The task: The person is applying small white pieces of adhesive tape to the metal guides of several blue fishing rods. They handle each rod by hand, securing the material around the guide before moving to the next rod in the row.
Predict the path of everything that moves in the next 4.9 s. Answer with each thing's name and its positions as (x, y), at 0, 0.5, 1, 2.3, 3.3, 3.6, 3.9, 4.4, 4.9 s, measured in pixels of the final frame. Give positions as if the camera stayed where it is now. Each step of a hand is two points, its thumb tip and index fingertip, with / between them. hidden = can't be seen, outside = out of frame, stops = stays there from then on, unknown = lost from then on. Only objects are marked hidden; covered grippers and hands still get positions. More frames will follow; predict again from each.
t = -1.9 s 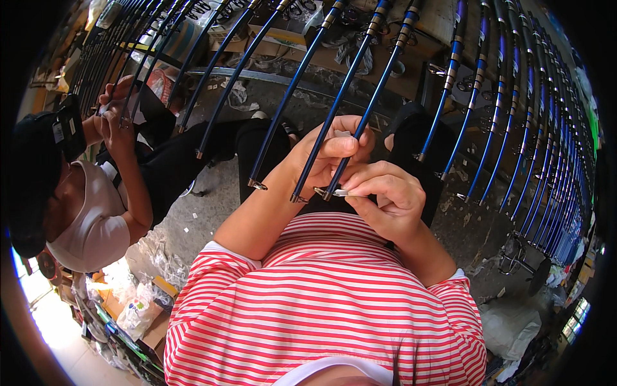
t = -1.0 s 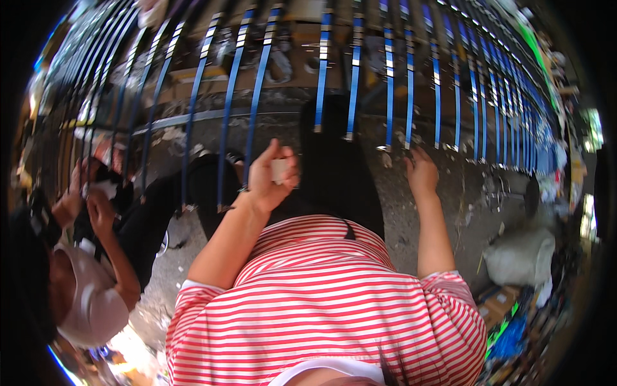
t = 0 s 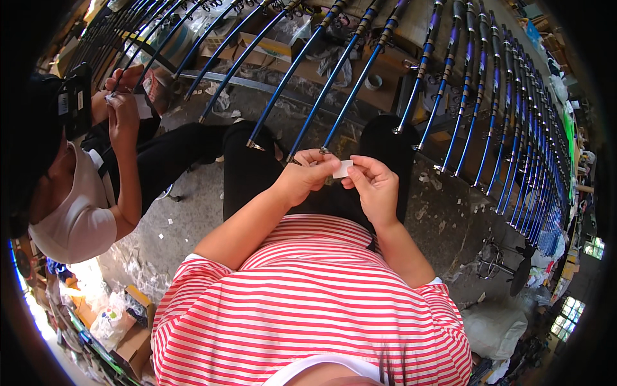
small white tape piece: (342, 169) (344, 170) (345, 169) (286, 187) (264, 178) (262, 178) (267, 175) (263, 178) (304, 177)
stack of white tape pieces: hidden hidden hidden (267, 109) (261, 138) (261, 139) (267, 135) (278, 129) (288, 124)
left hand: (332, 157)/(334, 164) (344, 172)/(342, 172) (339, 174)/(340, 170) (268, 81)/(292, 89) (270, 117)/(288, 118) (269, 117)/(288, 121) (269, 119)/(288, 121) (272, 121)/(284, 124) (289, 91)/(313, 107)
right hand: (350, 168)/(349, 158) (349, 174)/(351, 169) (348, 177)/(351, 174) (296, 197)/(298, 190) (267, 188)/(270, 182) (264, 191)/(269, 181) (269, 189)/(273, 179) (267, 187)/(268, 181) (305, 185)/(309, 179)

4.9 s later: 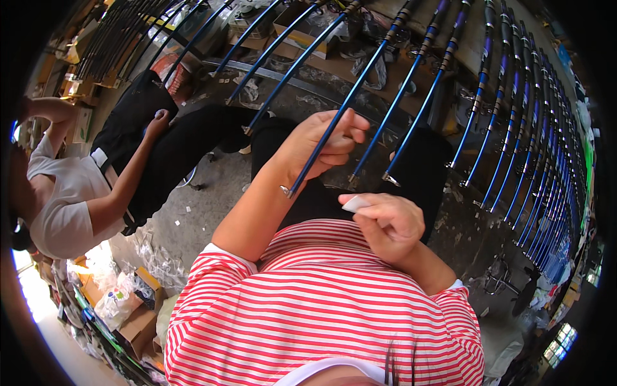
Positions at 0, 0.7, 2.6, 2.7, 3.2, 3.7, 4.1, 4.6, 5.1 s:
small white tape piece: (354, 204) (352, 197) (390, 185) (382, 188) (378, 191) (377, 192) (387, 188) (429, 197) (439, 206)
stack of white tape pieces: (338, 141) hidden hidden hidden (375, 143) (388, 144) (397, 139) (406, 133) hidden
left hand: (344, 106)/(365, 125) (354, 146)/(379, 143) (388, 133)/(407, 140) (386, 135)/(403, 142) (391, 142)/(402, 145) (398, 149)/(395, 156) (389, 132)/(406, 148) (419, 108)/(435, 122) (432, 155)/(448, 160)
right hand: (353, 212)/(360, 207) (351, 208)/(361, 202) (389, 196)/(395, 191) (381, 198)/(389, 192) (377, 200)/(387, 195) (376, 201)/(385, 195) (384, 201)/(391, 195) (424, 206)/(430, 203) (434, 215)/(442, 213)

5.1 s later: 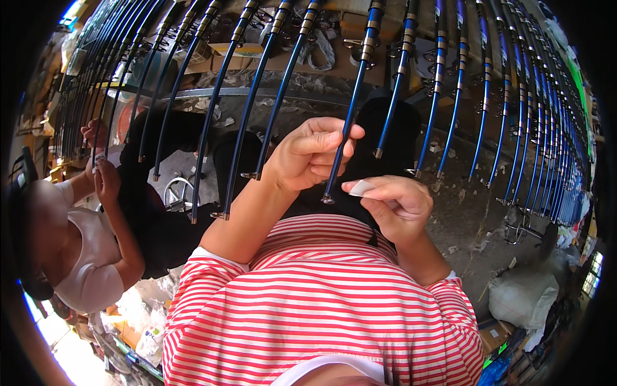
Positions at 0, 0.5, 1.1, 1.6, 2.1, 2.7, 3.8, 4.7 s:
small white tape piece: (361, 188) (340, 199) (337, 201) (335, 200) (404, 171) (374, 186) (371, 192) (372, 191)
stack of white tape pieces: hidden hidden (320, 143) (326, 143) (365, 123) (355, 135) (357, 136) (362, 136)
left hand: (333, 133)/(358, 130) (327, 146)/(355, 140) (329, 149)/(348, 144) (335, 151)/(338, 149) (371, 96)/(393, 106) (363, 138)/(386, 137) (366, 143)/(379, 143) (371, 147)/(374, 145)
right hand: (358, 200)/(365, 195) (341, 207)/(348, 204) (338, 209)/(344, 205) (338, 209)/(344, 204) (398, 182)/(406, 180) (374, 194)/(382, 190) (373, 197)/(379, 194) (373, 201)/(380, 194)

